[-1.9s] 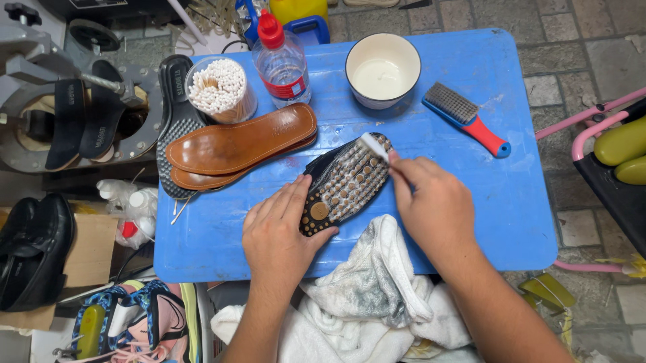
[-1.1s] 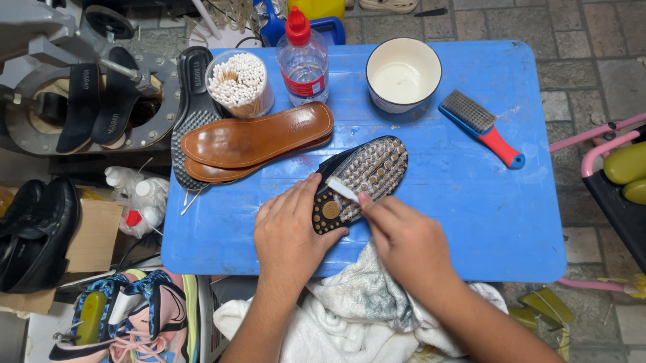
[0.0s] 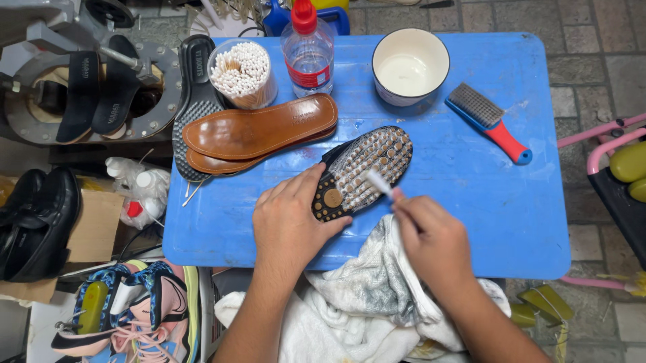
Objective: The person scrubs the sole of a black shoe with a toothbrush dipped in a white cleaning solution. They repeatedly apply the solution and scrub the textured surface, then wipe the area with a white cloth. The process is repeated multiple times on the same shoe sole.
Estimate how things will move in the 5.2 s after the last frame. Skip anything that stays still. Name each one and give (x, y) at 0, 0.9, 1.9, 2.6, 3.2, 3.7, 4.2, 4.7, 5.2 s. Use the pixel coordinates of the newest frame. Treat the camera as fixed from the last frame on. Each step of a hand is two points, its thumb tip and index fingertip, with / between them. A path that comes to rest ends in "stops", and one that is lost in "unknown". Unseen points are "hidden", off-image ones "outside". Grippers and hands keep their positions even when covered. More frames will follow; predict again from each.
white toothbrush: (390, 193) (395, 195) (434, 160) (400, 171) (435, 154) (412, 162) (407, 172) (381, 198) (424, 170)
right hand: (397, 212)/(393, 205) (405, 208)/(406, 201) (436, 171)/(438, 158) (409, 188)/(408, 177) (440, 164)/(440, 154) (414, 178)/(411, 170) (412, 185)/(411, 175) (396, 208)/(393, 199) (424, 188)/(422, 181)

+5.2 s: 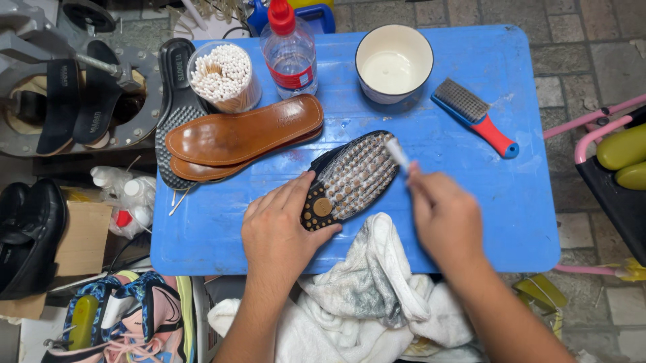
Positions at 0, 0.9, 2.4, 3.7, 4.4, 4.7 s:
white toothbrush: (408, 167) (412, 186) (462, 171) stops
stained white towel: (358, 300) (358, 300) (358, 300) (426, 304) (413, 295) (411, 291)
left hand: (336, 232)/(308, 174) (337, 230)/(309, 170) (337, 233)/(320, 160) (397, 324)/(395, 276) (414, 277)/(396, 206) (377, 264)/(371, 254)
right hand: (408, 186)/(406, 179) (408, 205)/(407, 199) (410, 252)/(413, 238) (614, 223)/(601, 219) (480, 234)/(470, 204) (521, 210)/(534, 197)

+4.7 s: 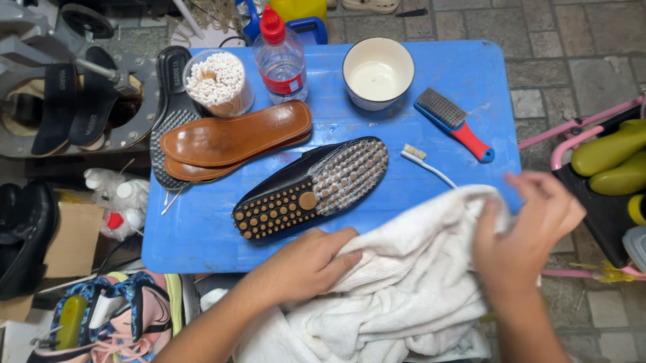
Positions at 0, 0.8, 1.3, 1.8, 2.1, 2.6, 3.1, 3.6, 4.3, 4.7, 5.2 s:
black loafer with studded sole: (310, 188) (304, 194) (299, 195) (307, 186) (307, 186) (316, 179) (318, 182) (316, 180) (313, 179) (313, 187) (316, 193)
stained white towel: (394, 287) (378, 255) (374, 253) (376, 248) (371, 259) (380, 254) (375, 270) (374, 270) (376, 267) (381, 263) (388, 263)
left hand: (360, 259)/(355, 251) (315, 222)/(292, 159) (321, 227)/(288, 163) (304, 206)/(290, 168) (301, 201)/(290, 168) (309, 208)/(302, 170) (311, 224)/(310, 152) (313, 222)/(311, 149) (310, 223)/(310, 149) (306, 226)/(311, 157) (313, 233)/(315, 163)
right hand: (494, 207)/(505, 195) (335, 206)/(357, 143) (331, 186)/(327, 161) (381, 185)/(372, 140) (355, 211)/(334, 183) (375, 184)/(377, 137) (365, 221)/(349, 201) (374, 216)/(351, 193) (381, 208)/(370, 179) (394, 200)/(397, 157) (385, 196)/(394, 172)

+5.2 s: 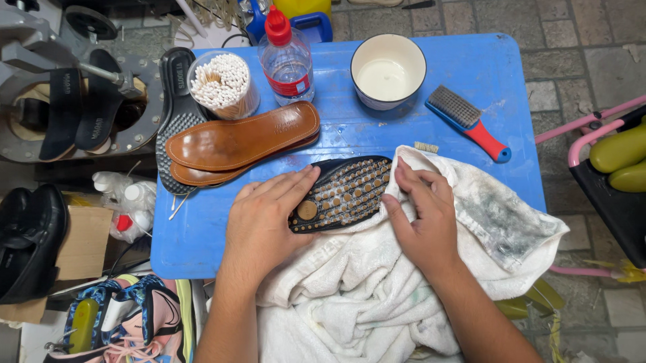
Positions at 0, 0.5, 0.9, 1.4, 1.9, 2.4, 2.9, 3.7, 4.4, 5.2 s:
black loafer with studded sole: (317, 200) (317, 196) (305, 202) (305, 202) (305, 202) (305, 202) (316, 178) (318, 196) stops
stained white towel: (392, 270) (393, 273) (396, 287) (406, 292) (402, 293) (384, 281) (363, 281) (366, 270) (366, 280) (370, 275)
left hand: (314, 239)/(315, 168) (314, 242)/(307, 165) (400, 250)/(396, 209) (408, 259)/(402, 235) (406, 265)/(395, 257) (356, 247)/(338, 221) (318, 232)/(305, 167) (329, 231)/(307, 169) (320, 225)/(306, 165) (322, 228)/(305, 168)
right hand: (388, 201)/(397, 176) (399, 207)/(419, 185) (427, 240)/(447, 199) (433, 251)/(451, 213) (409, 237)/(424, 191) (397, 210)/(405, 193) (324, 224)/(311, 206) (367, 162)/(372, 150) (352, 223)/(338, 212) (383, 215)/(366, 203)

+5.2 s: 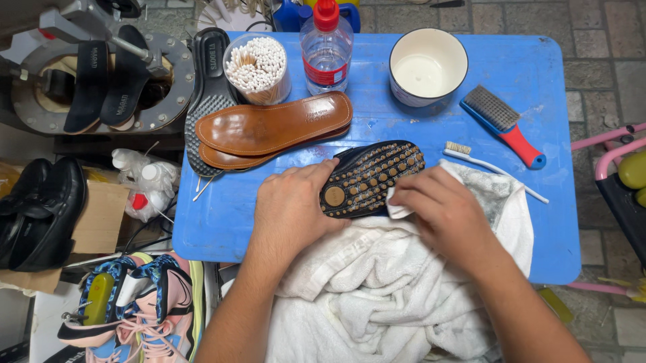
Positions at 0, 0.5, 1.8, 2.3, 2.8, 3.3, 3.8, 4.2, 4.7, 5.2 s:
black loafer with studded sole: (344, 187) (344, 184) (346, 187) (346, 188) (344, 190) (342, 192) (344, 194) (347, 191) (378, 181) (380, 182)
stained white towel: (394, 274) (391, 274) (381, 289) (385, 287) (386, 276) (379, 275) (386, 274) (394, 282) (406, 271) (410, 273)
left hand: (345, 222)/(332, 161) (345, 222)/(332, 159) (347, 215)/(333, 163) (350, 221)/(334, 158) (350, 221)/(338, 155) (347, 223)/(341, 156) (350, 219)/(341, 157) (347, 228)/(338, 157) (381, 216)/(368, 136) (378, 215)/(374, 142)
right hand: (410, 215)/(394, 200) (400, 209)/(383, 193) (354, 213)/(364, 210) (363, 213)/(373, 211) (369, 188)/(374, 180) (359, 170)/(364, 160) (361, 158)/(369, 153) (398, 212)/(407, 205) (416, 151)/(420, 147) (413, 170)/(412, 157)

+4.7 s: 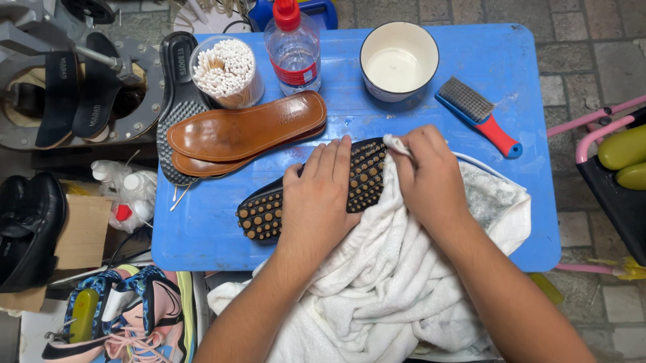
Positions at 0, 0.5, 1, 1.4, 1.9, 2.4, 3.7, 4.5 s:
right hand: (394, 149)/(398, 144) (392, 169)/(390, 155) (402, 187)/(390, 175) (391, 171)/(379, 158) (374, 190)/(371, 171) (373, 160)/(371, 149) (381, 168)/(392, 164) (407, 158)/(415, 155)

